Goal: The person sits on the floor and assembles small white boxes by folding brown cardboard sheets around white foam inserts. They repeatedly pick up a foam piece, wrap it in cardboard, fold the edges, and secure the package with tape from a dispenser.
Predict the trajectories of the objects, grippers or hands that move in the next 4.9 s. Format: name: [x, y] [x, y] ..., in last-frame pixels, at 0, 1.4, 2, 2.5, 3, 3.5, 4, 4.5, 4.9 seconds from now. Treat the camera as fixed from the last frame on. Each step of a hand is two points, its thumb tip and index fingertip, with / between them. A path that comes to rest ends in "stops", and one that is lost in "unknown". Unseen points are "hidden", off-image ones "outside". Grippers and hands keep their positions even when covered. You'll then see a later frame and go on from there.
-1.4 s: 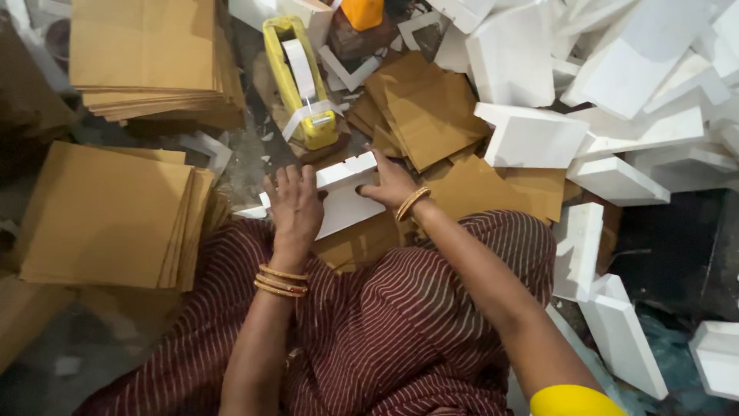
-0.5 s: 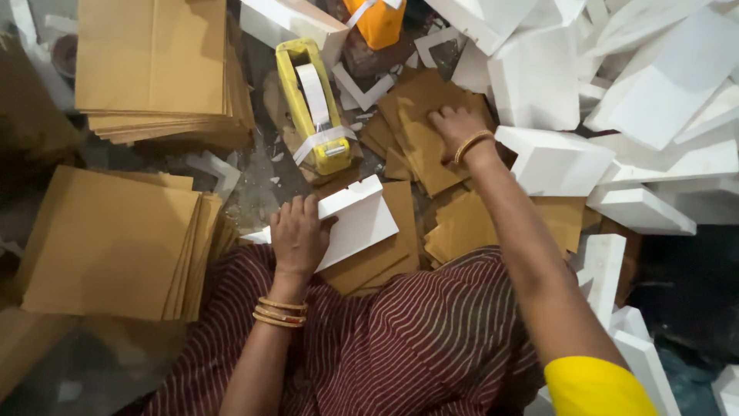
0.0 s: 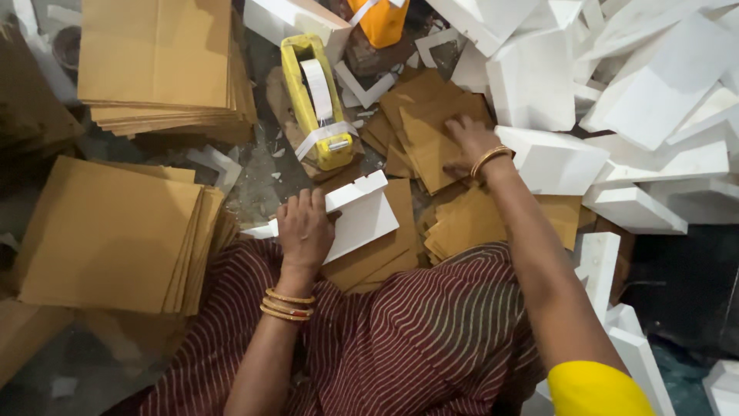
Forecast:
white L-shaped foam piece: [349, 213] [343, 215] [335, 223] [338, 196] [337, 189] [335, 192] [327, 195] [321, 200] [312, 202]
brown cardboard sheet: [439, 141] [407, 128] [372, 184] [337, 243] [350, 230] [348, 228] [335, 230] [328, 235] [320, 236]
left hand: [322, 214]/[318, 191] [333, 214]/[319, 194] [320, 218]/[317, 194] [329, 215]/[322, 187] [320, 206]/[318, 188] [332, 211]/[318, 195] [312, 225]/[290, 205] [293, 232]/[281, 210] [284, 229]/[275, 202]
right hand: [447, 168]/[447, 121] [419, 158]/[413, 138] [400, 217]/[383, 194] [362, 268]/[341, 260] [339, 252]/[329, 224] [368, 204]/[378, 151] [368, 199]/[381, 161] [355, 205]/[371, 173] [352, 208]/[354, 178]

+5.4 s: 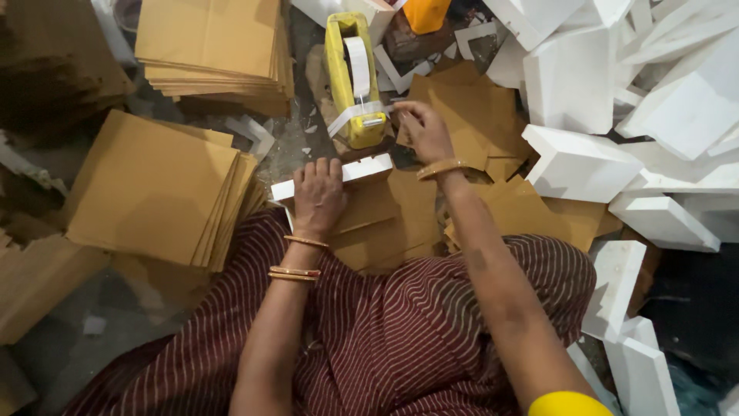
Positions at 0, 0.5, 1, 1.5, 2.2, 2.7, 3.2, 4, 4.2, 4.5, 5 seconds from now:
white L-shaped foam piece: [344, 172] [348, 167] [353, 163] [353, 163] [369, 203] [369, 181] [366, 172] [408, 162] [407, 159] [409, 161] [401, 163]
brown cardboard sheet: [358, 206] [361, 203] [364, 198] [366, 197] [371, 203] [375, 207] [383, 203] [421, 196] [422, 193] [392, 201] [396, 200]
brown cardboard sheet: hidden hidden hidden hidden [359, 182] [376, 170] hidden hidden hidden hidden hidden
left hand: [337, 183]/[335, 170] [340, 179]/[338, 165] [355, 179]/[343, 149] [336, 178]/[343, 151] [358, 204]/[364, 184] [353, 187]/[362, 166] [335, 188]/[341, 164] [364, 181]/[367, 157] [374, 173]/[360, 159] [368, 179]/[360, 155] [359, 181]/[359, 152]
right hand: [403, 114]/[394, 110] [384, 177]/[382, 178] [381, 175]/[384, 171] [400, 152]/[404, 140] [394, 179]/[391, 170] [403, 194]/[396, 167] [392, 104]/[390, 102] [373, 188]/[370, 186] [375, 188]/[370, 184] [380, 191]/[391, 184] [366, 143]/[366, 148]

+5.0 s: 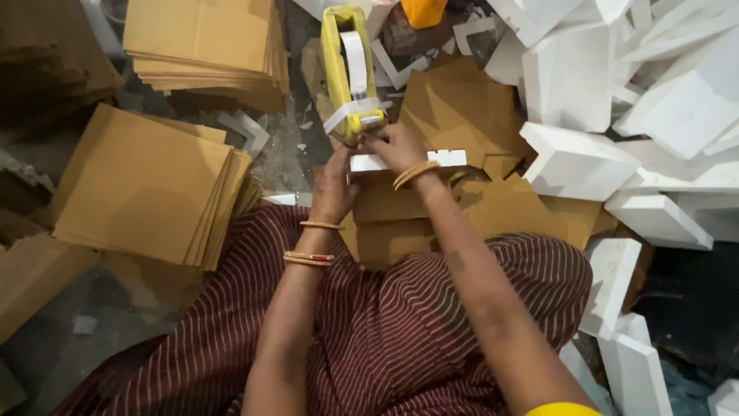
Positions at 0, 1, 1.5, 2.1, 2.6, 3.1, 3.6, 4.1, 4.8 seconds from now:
white L-shaped foam piece: [398, 161] [388, 178] [387, 145] [351, 168] [353, 165] [354, 163] [356, 169] [377, 198] [384, 162]
brown cardboard sheet: [393, 198] [396, 209] [389, 192] [367, 197] [368, 197] [368, 198] [372, 199] [376, 225] [388, 195]
left hand: [355, 178]/[356, 149] [357, 196]/[351, 176] [370, 184]/[334, 149] [341, 190]/[339, 167] [342, 186]/[341, 163] [353, 186]/[344, 161] [355, 187]/[347, 164] [366, 197]/[368, 188] [333, 189]/[340, 165]
right hand: [363, 140]/[363, 145] [374, 172]/[380, 161] [417, 182]/[427, 162] [409, 144]/[415, 126] [392, 161]/[389, 163] [391, 171]/[398, 168] [381, 139]/[377, 137] [403, 178]/[399, 168] [438, 152]/[425, 129]

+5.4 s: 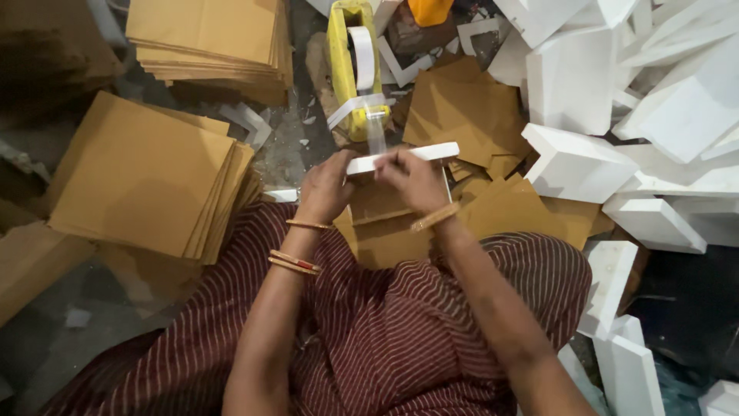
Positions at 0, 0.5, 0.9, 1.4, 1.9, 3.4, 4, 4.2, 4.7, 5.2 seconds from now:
white L-shaped foam piece: [406, 155] [412, 155] [408, 159] [401, 167] [398, 174] [270, 156] hidden hidden hidden hidden
brown cardboard sheet: [383, 199] [421, 190] [393, 197] [397, 202] [393, 205] hidden hidden hidden hidden hidden
white L-shaped foam piece: [578, 162] [578, 162] [578, 162] [578, 162] [578, 162] [578, 162] [578, 162] [589, 162] [420, 178] [383, 228]
brown cardboard sheet: [387, 239] [387, 239] [387, 239] [387, 239] [387, 239] [387, 239] [387, 239] [413, 211] [389, 241] [377, 179]
left hand: [352, 177]/[357, 158] [369, 167]/[363, 146] [363, 177]/[362, 152] [347, 184]/[355, 160] [355, 190]/[350, 174] [355, 197]/[346, 173] [368, 211]/[357, 168] [367, 215]/[356, 167] [337, 178]/[324, 174] [322, 169]/[326, 162]
right hand: [382, 167]/[379, 163] [374, 183]/[371, 184] [395, 161]/[396, 159] [364, 150]/[370, 144] [373, 166]/[388, 155] [401, 174]/[401, 149] [502, 139]/[523, 110] [549, 141]/[555, 127] [477, 185]/[492, 146] [435, 209]/[429, 188]

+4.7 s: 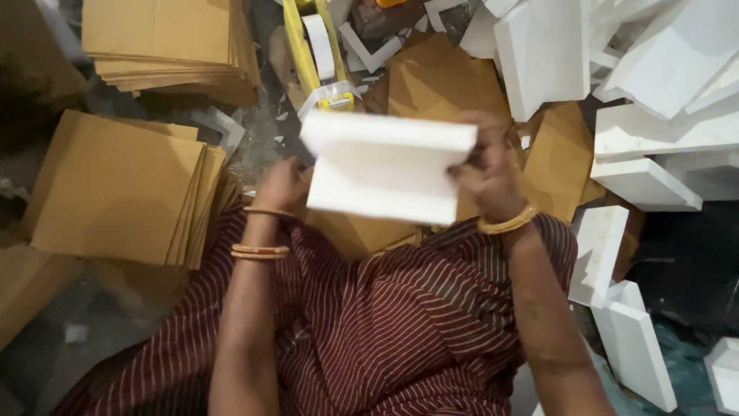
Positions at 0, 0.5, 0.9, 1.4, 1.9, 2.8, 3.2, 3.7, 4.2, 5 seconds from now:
white L-shaped foam piece: [387, 165] [359, 219] [368, 211] [361, 182] [357, 180] [351, 176] [349, 176] [352, 162] [340, 157] [340, 163]
brown cardboard sheet: [358, 231] [340, 169] [355, 169] hidden hidden hidden hidden hidden hidden hidden
brown cardboard sheet: [435, 92] [435, 92] [435, 92] [435, 92] [435, 92] [426, 100] [428, 84] [359, 200] [342, 200] [354, 199]
left hand: [317, 173]/[304, 170] [299, 165]/[303, 158] [351, 222]/[314, 172] [324, 180]/[332, 161] [340, 179]/[329, 156] [334, 179]/[328, 160] [331, 175]/[328, 160] [342, 182]/[334, 154] [346, 167]/[326, 161] [332, 184]/[323, 156]
right hand: [449, 167]/[460, 125] [412, 194]/[404, 175] [416, 178]/[411, 157] [391, 167]/[409, 118] [415, 147]/[403, 124] [438, 114]/[459, 53] [450, 98]/[457, 67] [388, 192]/[382, 185] [364, 175]/[348, 138] [372, 171]/[380, 128]

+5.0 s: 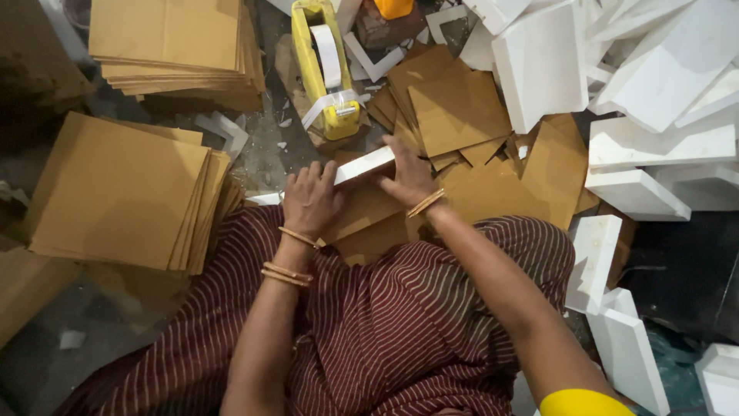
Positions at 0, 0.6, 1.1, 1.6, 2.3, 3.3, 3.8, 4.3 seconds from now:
white L-shaped foam piece: [349, 171] [342, 174] [339, 165] [337, 163] [338, 166] [354, 182] [380, 162] [387, 150]
brown cardboard sheet: [361, 207] [358, 206] [354, 201] [352, 200] [358, 198] [363, 217] [378, 195] [407, 181]
left hand: [339, 192]/[331, 165] [330, 182]/[330, 171] [328, 180]/[327, 163] [337, 182]/[327, 163] [335, 184]/[328, 160] [341, 198]/[345, 170] [330, 184]/[336, 162] [343, 168]/[336, 149]
right hand: [378, 180]/[386, 138] [375, 108]/[369, 100] [376, 175]/[373, 177] [367, 171]/[371, 177] [361, 136]/[358, 131] [386, 187]/[378, 164] [353, 104]/[352, 105] [357, 181]/[354, 180]

